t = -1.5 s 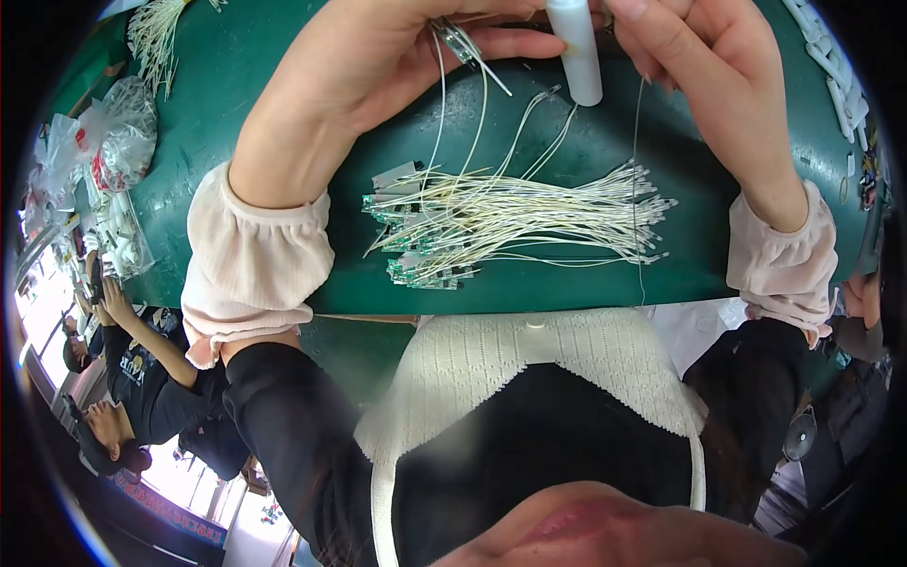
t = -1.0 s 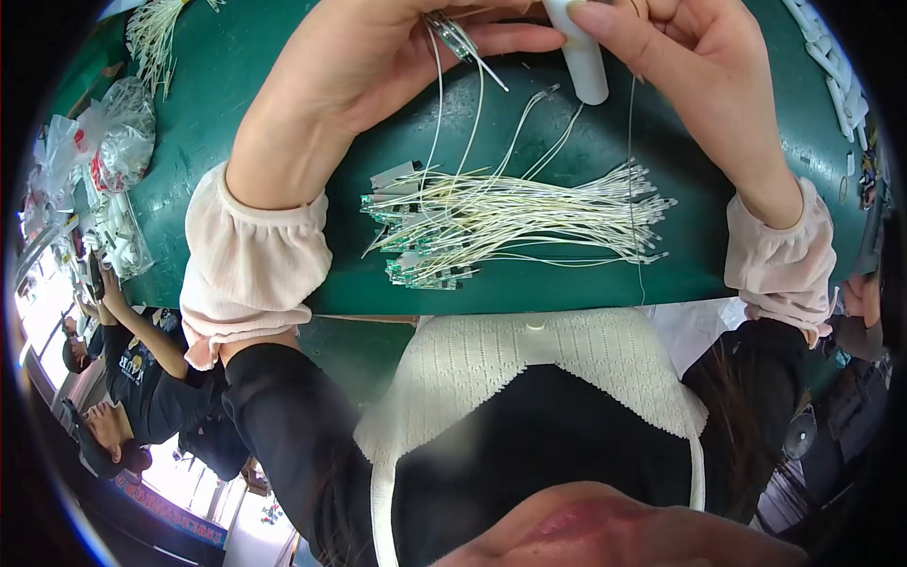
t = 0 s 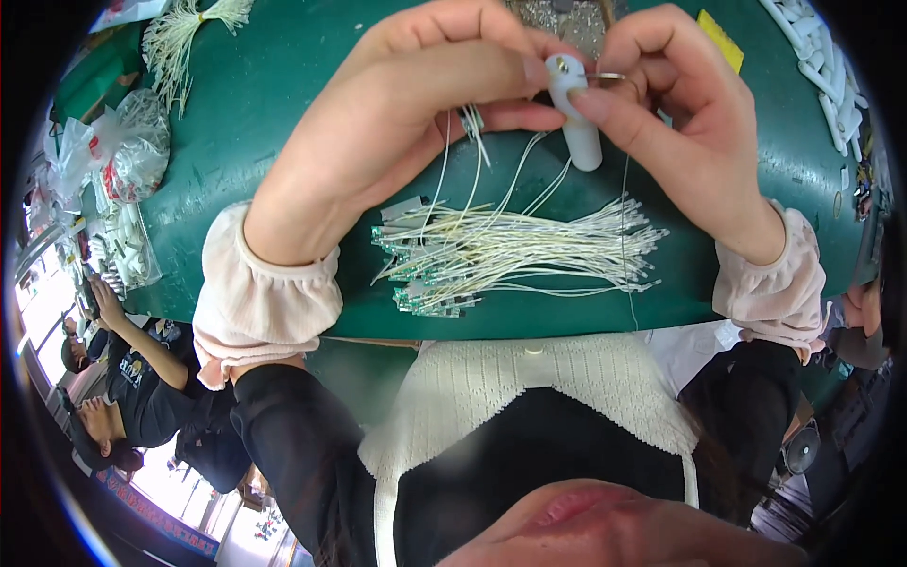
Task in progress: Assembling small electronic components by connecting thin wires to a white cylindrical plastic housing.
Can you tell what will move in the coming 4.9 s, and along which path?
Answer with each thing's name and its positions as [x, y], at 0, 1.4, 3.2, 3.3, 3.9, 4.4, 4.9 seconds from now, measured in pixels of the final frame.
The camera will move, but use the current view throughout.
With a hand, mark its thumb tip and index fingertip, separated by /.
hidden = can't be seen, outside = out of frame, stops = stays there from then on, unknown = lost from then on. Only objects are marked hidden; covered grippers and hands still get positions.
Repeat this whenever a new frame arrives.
white cylindrical housing: [575, 113] [569, 150] [570, 96] [570, 97] [579, 110] [270, 222] [245, 341]
small circuit board with wires: [471, 120] [487, 133] [497, 93] [498, 94] [509, 103] [233, 310] [257, 367]
thin solder wire: [625, 177] [616, 188] [633, 170] [634, 171] [639, 179] [640, 190] [667, 190]
left hand: [532, 69]/[542, 78] [444, 126]/[468, 111] [523, 27]/[541, 39] [524, 27]/[541, 40] [539, 44]/[554, 57] [137, 356]/[121, 238] [227, 353]/[227, 355]
right hand: [592, 99]/[612, 63] [578, 152]/[567, 98] [607, 47]/[618, 43] [608, 48]/[619, 43] [618, 49]/[625, 41] [626, 51]/[627, 54] [650, 97]/[651, 97]

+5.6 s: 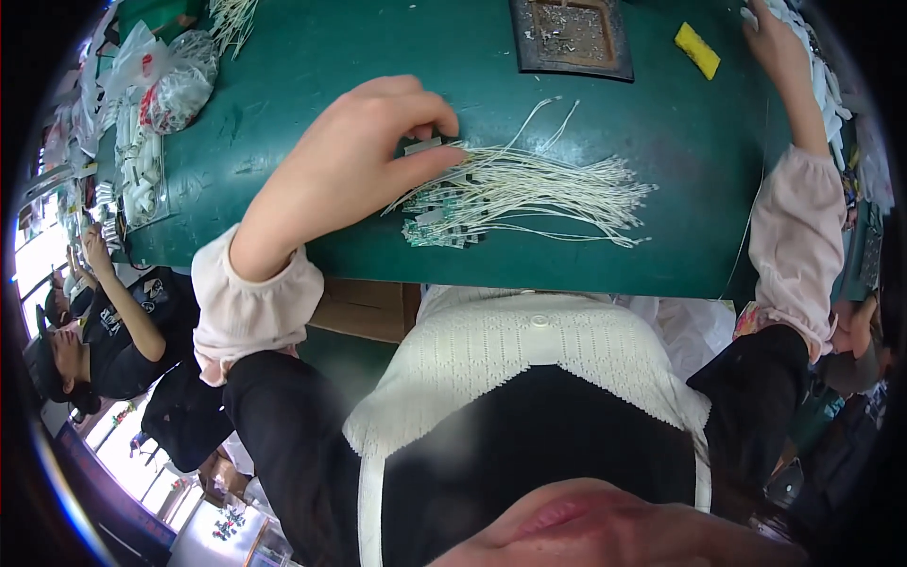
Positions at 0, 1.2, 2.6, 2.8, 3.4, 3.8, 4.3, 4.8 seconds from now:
white cylindrical housing: [750, 18] [586, 117] [587, 70] [586, 71] [585, 82] [583, 87] stops
small circuit board with wires: hidden hidden [525, 51] [523, 51] [528, 63] [533, 74] [503, 64] [513, 94]
thin solder wire: [761, 177] [631, 154] [633, 135] stops
left hand: [441, 150]/[443, 128] [565, 94]/[564, 86] [552, 10]/[558, 18] [549, 6]/[554, 15] [562, 25]/[565, 33] [572, 44]/[572, 44] [524, 80]/[536, 50] [552, 68]/[548, 56]
right hand: [742, 18]/[755, 18] [599, 122]/[590, 80] [614, 24]/[618, 28] [613, 23]/[618, 26] [602, 58]/[604, 31] [590, 84]/[586, 48] [586, 92]/[585, 51] [586, 95]/[587, 50]

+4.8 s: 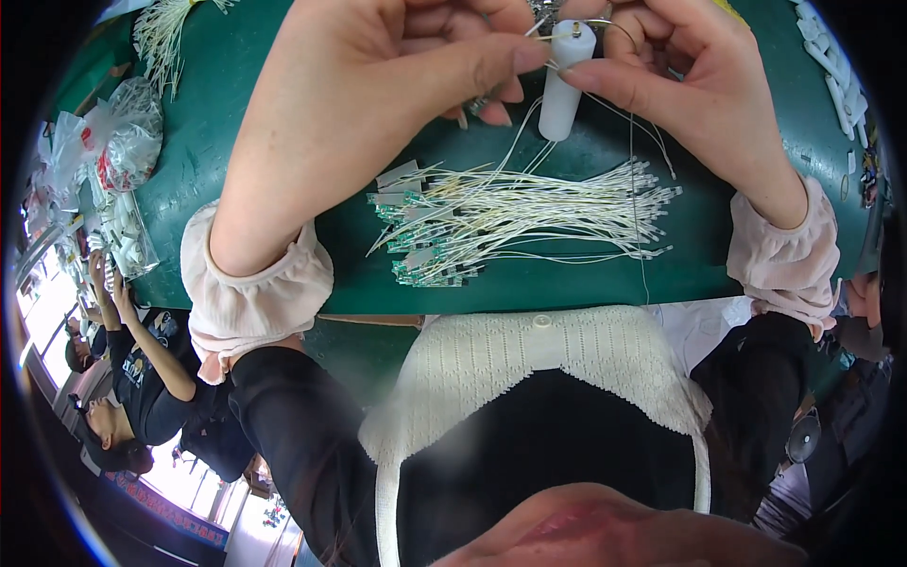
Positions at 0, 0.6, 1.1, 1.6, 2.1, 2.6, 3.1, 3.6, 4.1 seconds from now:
white cylindrical housing: [565, 81] [566, 84] [567, 77] [571, 60] [567, 61] [563, 73] [235, 345] hidden hidden
small circuit board with wires: [475, 105] [491, 69] hidden hidden hidden hidden [227, 367] hidden hidden
thin solder wire: [631, 145] [637, 147] [633, 146] [641, 137] [635, 139] [654, 144] [775, 163] [796, 155] [715, 193]
left hand: [522, 63]/[515, 44] [506, 42]/[507, 41] [518, 11]/[519, 15] [502, 13]/[511, 16] outside [511, 7]/[510, 12] [214, 366]/[205, 364] [319, 233]/[309, 212] [365, 250]/[356, 226]
right hand: [571, 86]/[567, 25] [590, 78]/[552, 21] [595, 42]/[574, 3] outside [684, 24]/[663, 2] [610, 0]/[618, 10] [791, 27]/[792, 17] unknown

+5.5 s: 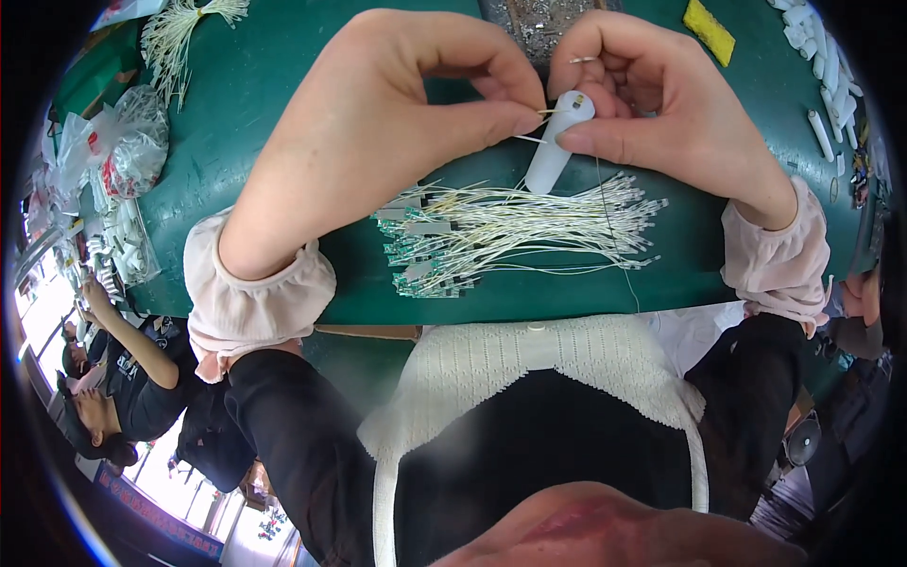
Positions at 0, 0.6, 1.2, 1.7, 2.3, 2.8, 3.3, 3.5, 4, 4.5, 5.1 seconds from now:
white cylindrical housing: [558, 143] [559, 138] [552, 122] [556, 82] [552, 79] [559, 99] [555, 95] [553, 102] [558, 131] [558, 153] [558, 148]
small circuit board with wires: [522, 128] hidden hidden hidden hidden hidden [466, 45] [494, 47] [496, 80] [513, 120] [523, 116]
thin solder wire: [599, 177] [612, 169] [607, 160] [620, 150] [618, 153] [617, 155] [612, 150] [610, 152] [615, 158] [612, 173] [616, 180]
left hand: [501, 122]/[507, 105] [549, 116]/[556, 107] [525, 65]/[527, 64] [521, 6]/[525, 13] [511, 27]/[516, 34] [524, 39]/[524, 41] [465, 65]/[484, 32] [460, 80]/[456, 53] [475, 97]/[486, 70] [503, 129]/[527, 103] [508, 101]/[509, 93]
right hand: [565, 136]/[558, 100] [565, 134]/[561, 81] [582, 69]/[584, 40] [589, 33]/[598, 25] [586, 29]/[595, 17] [564, 87]/[555, 29] [607, 118]/[617, 57] [585, 107]/[584, 58] [555, 103]/[560, 72] [554, 114]/[553, 89] [557, 117]/[547, 89]

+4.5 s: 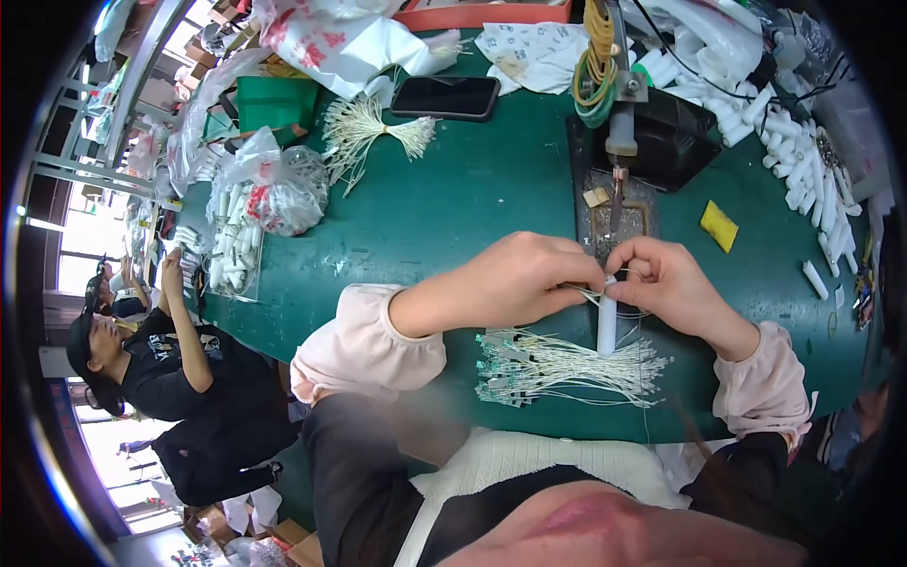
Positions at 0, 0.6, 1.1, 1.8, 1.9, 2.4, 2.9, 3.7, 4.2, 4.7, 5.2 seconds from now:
white cylindrical housing: [607, 318] [607, 314] [604, 308] [610, 305] [610, 303] [609, 293] [606, 276] [607, 266] [607, 272] [614, 275] [367, 363]
small circuit board with wires: [584, 292] [590, 290] [585, 294] [595, 287] [594, 287] [589, 274] [571, 256] [568, 250] [567, 253] [568, 256] hidden
thin solder wire: [639, 333] [640, 336] [640, 332] [642, 338] [641, 337] [639, 322] [648, 315] [644, 315] [643, 317] [645, 318] [711, 347]
left hand: [577, 297]/[594, 283] [583, 280]/[585, 275] [591, 278]/[589, 279] [599, 268]/[600, 271] [598, 264]/[593, 272] [589, 249]/[591, 253] [587, 228]/[588, 230] [584, 234]/[587, 239] [591, 236]/[594, 241] [597, 230]/[597, 234] [299, 361]/[294, 341]
right hand: [608, 292]/[610, 274] [609, 293]/[607, 275] [610, 295]/[606, 269] [613, 300]/[619, 266] [613, 296]/[618, 262] [616, 276]/[623, 246] [633, 244]/[643, 244] [633, 236]/[643, 237] [636, 235]/[644, 237] [638, 238]/[646, 241] [736, 254]/[737, 265]

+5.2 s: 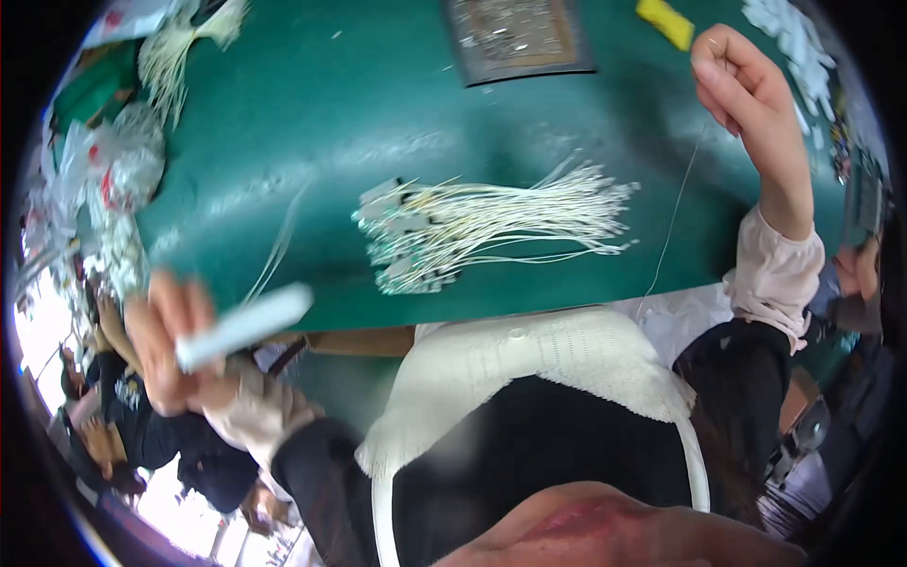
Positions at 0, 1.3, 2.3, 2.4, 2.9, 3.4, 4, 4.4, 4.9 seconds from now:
white cylindrical housing: hidden [669, 78] [659, 116] [657, 113] [661, 111] [596, 184] [633, 232] [679, 184] [535, 134]
small circuit board with wires: hidden hidden hidden hidden hidden [427, 192] [373, 253] [400, 192] [460, 143]
thin solder wire: [685, 181] [734, 183] [678, 186] [670, 185] [665, 184] [610, 263] [617, 306] [643, 229] [601, 196]
left hand: [172, 373]/[163, 349] [403, 212]/[409, 193] [448, 216]/[455, 197] [444, 203]/[451, 182] [439, 284]/[437, 271] [450, 171]/[440, 167] [384, 273]/[386, 233] [425, 197]/[420, 179] [481, 127]/[481, 108]
right hand: [702, 63]/[703, 78] [695, 94]/[701, 72] [649, 108]/[656, 87] [648, 118]/[654, 95] [672, 161]/[669, 135] [610, 179]/[597, 145] [650, 254]/[615, 209] [691, 172]/[656, 151] [565, 137]/[553, 111]

